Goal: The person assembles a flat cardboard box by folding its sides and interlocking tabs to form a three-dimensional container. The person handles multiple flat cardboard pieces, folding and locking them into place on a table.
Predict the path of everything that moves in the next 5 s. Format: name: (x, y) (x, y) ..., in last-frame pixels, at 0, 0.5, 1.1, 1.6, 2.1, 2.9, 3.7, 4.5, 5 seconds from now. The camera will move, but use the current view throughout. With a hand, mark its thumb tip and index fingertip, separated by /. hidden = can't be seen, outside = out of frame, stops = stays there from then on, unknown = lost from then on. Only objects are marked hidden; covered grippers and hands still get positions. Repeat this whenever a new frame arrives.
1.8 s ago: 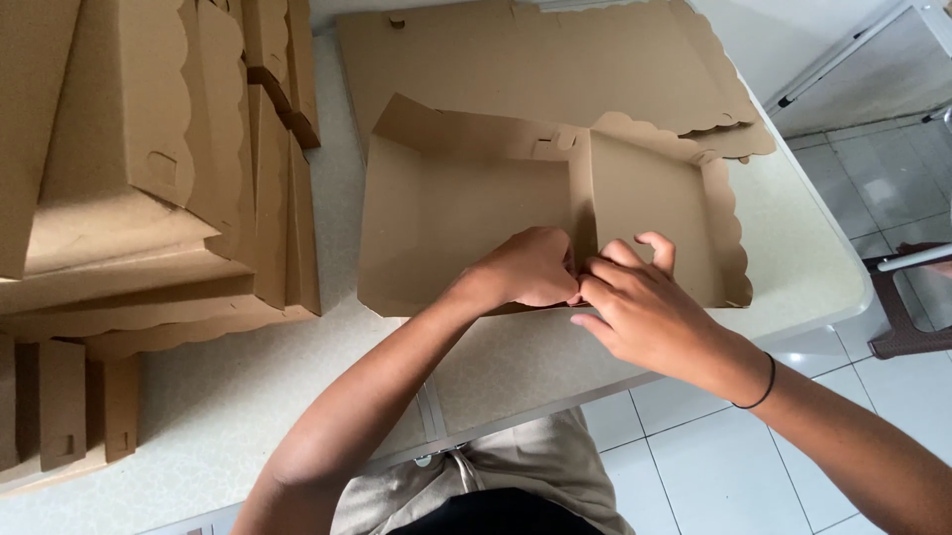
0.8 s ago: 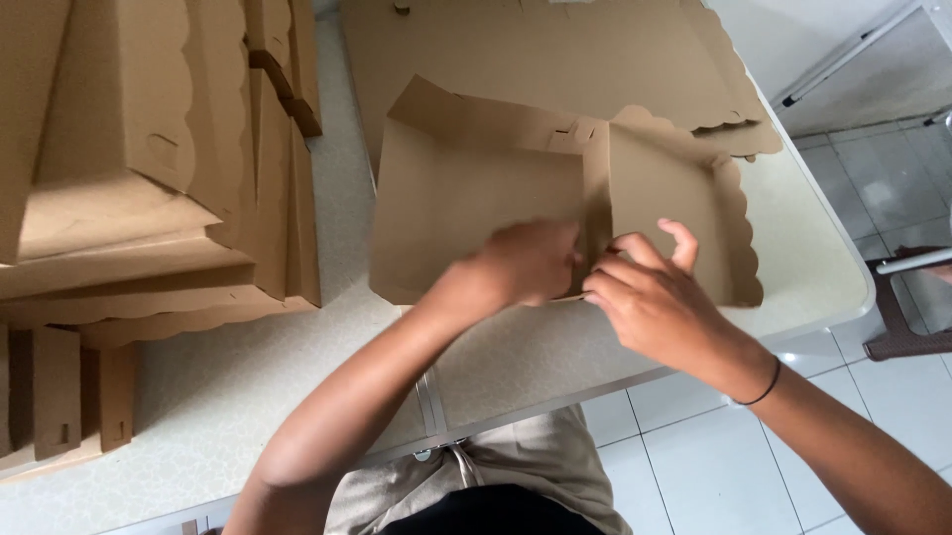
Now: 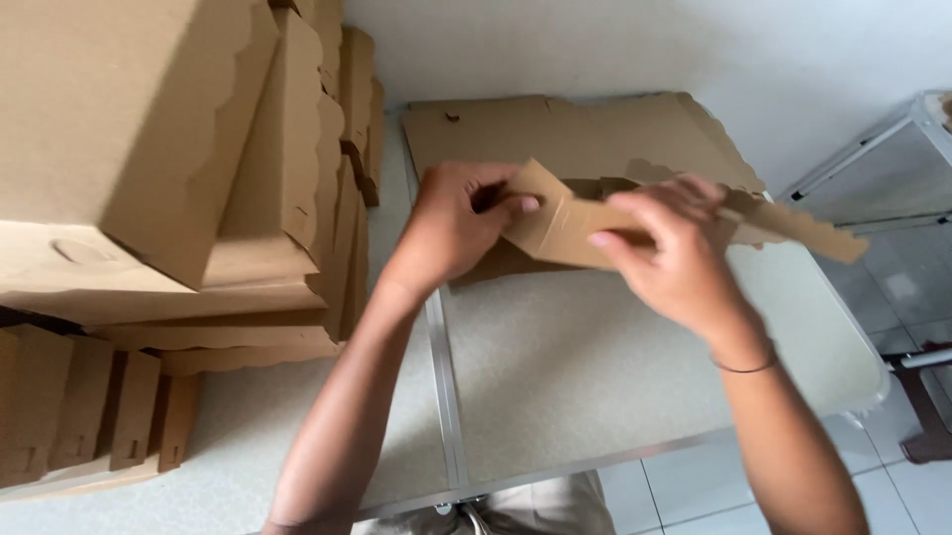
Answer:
brown cardboard box with scalloped lid: (625, 235) (612, 220) (601, 221) (584, 224) (583, 221) (592, 217) (596, 209) (612, 211) (611, 207)
left hand: (535, 197)/(535, 211) (483, 188)/(501, 185) (499, 214)/(507, 180) (488, 215)/(497, 187) (484, 214)/(497, 188) (477, 212)/(496, 199) (499, 193)/(477, 225) (507, 190)/(491, 226) (505, 189)/(487, 226)
right hand: (595, 234)/(612, 213) (542, 224)/(561, 209) (501, 239)/(517, 255) (503, 230)/(527, 258) (502, 225)/(523, 258) (523, 214)/(524, 264) (530, 198)/(544, 239) (531, 200)/(556, 237) (530, 193)/(554, 230)

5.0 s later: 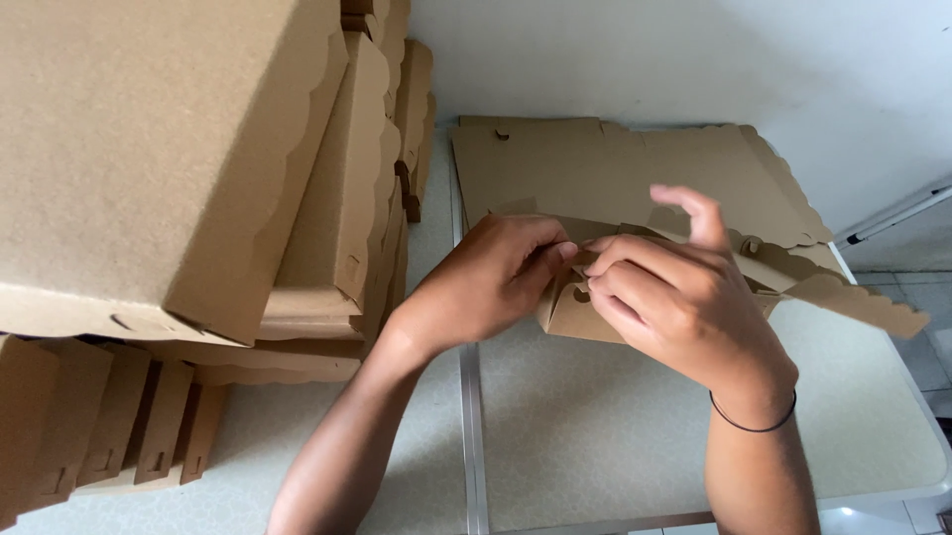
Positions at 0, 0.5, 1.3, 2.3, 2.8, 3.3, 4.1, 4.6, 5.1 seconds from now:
brown cardboard box with scalloped lid: (692, 282) (683, 278) (678, 278) (672, 281) (672, 281) (663, 276) (648, 287) (660, 291) (665, 295)
left hand: (570, 245)/(547, 283) (553, 247)/(531, 278) (539, 253)/(554, 279) (522, 259)/(523, 288) (513, 259)/(529, 284) (523, 263)/(525, 288) (532, 276)/(522, 322) (539, 287)/(535, 331) (530, 294)/(546, 325)
right hand: (599, 254)/(623, 297) (584, 253)/(602, 297) (573, 260)/(591, 309) (561, 267)/(581, 309) (557, 269)/(581, 311) (547, 281)/(575, 319) (565, 307)/(605, 353) (577, 321)/(601, 362) (577, 301)/(597, 349)

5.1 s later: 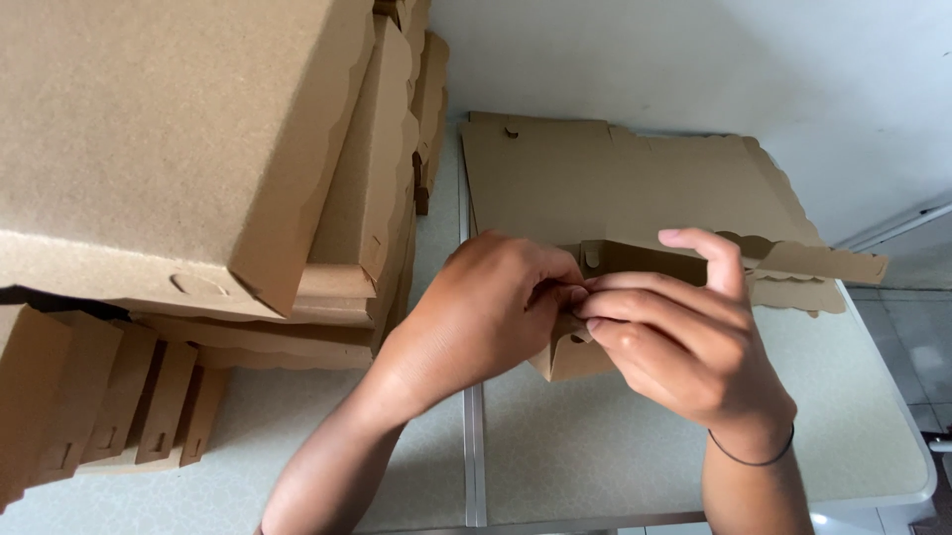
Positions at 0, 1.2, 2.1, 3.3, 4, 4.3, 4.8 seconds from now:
brown cardboard box with scalloped lid: (689, 294) (691, 296) (629, 364) (629, 361) (640, 380) (644, 376) (653, 368)
left hand: (551, 288)/(566, 320) (568, 293)/(596, 318) (516, 471)/(537, 430) (465, 311)/(463, 300) (482, 355)/(485, 352) (488, 348)/(483, 339) (496, 369)/(509, 364)
right hand: (602, 296)/(619, 344) (612, 301)/(628, 334) (540, 468)/(531, 486) (536, 503)/(534, 478) (502, 342)/(497, 333) (522, 343)/(512, 345) (539, 369)/(531, 362)

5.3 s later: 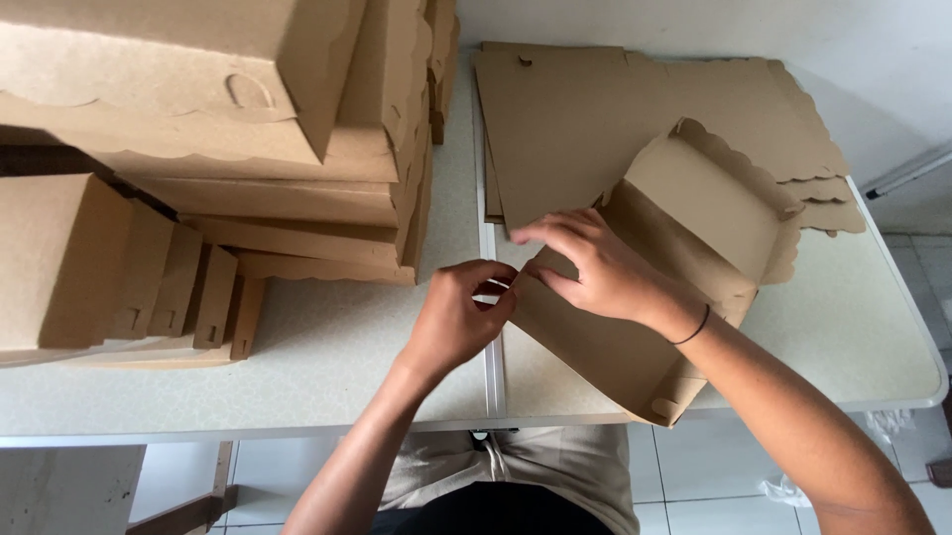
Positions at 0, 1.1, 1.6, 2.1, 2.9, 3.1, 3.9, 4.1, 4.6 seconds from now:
brown cardboard box with scalloped lid: (662, 267) (702, 268) (747, 221) (741, 242) (730, 247) (731, 248) (734, 247) (730, 246) (738, 253)
left hand: (518, 289)/(521, 280) (588, 148)/(566, 136) (549, 118)/(575, 134) (547, 158)/(558, 160) (569, 184)/(571, 185) (567, 188)/(569, 187) (559, 190)/(561, 191) stops
right hand: (530, 270)/(513, 245) (657, 126)/(638, 132) (646, 102)/(624, 96) (606, 148)/(599, 140) (582, 171)/(596, 162) (581, 172)/(594, 165) (574, 181)/(585, 176) (574, 177)/(587, 174) (583, 187)/(593, 183)

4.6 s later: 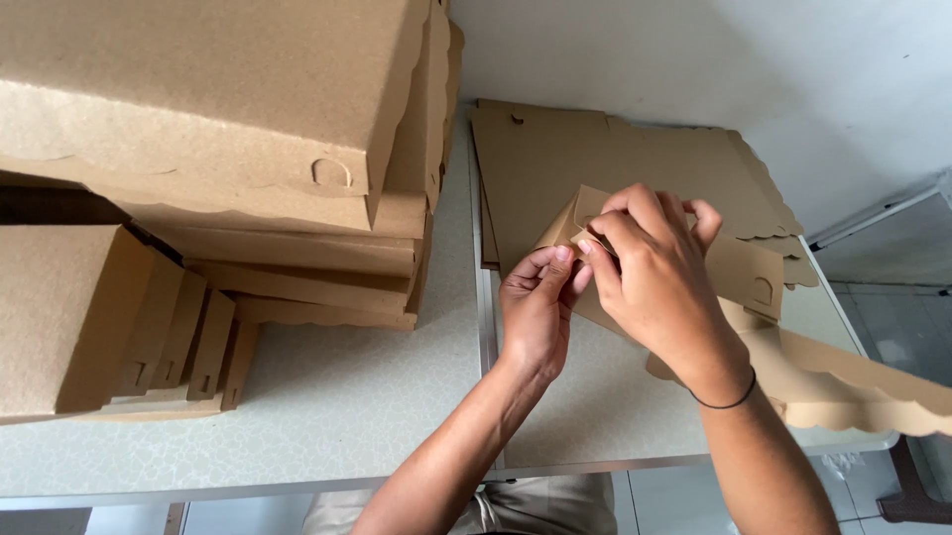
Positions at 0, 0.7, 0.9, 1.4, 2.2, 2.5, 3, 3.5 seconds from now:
brown cardboard box with scalloped lid: (729, 312) (725, 313) (727, 310) (726, 310) (722, 330) (716, 313) (721, 279) (731, 274)
left hand: (564, 245)/(568, 250) (568, 249)/(574, 254) (567, 249)/(572, 254) (562, 256)/(564, 253) (573, 254)/(576, 264) (591, 241)/(591, 251) (593, 212)/(606, 217) (636, 260)/(593, 220)
right hand: (587, 245)/(596, 242) (587, 240)/(598, 240) (587, 247)/(596, 247) (591, 240)/(588, 243) (570, 263)/(569, 246) (577, 232)/(564, 228) (615, 201)/(603, 204) (611, 175)/(603, 177)

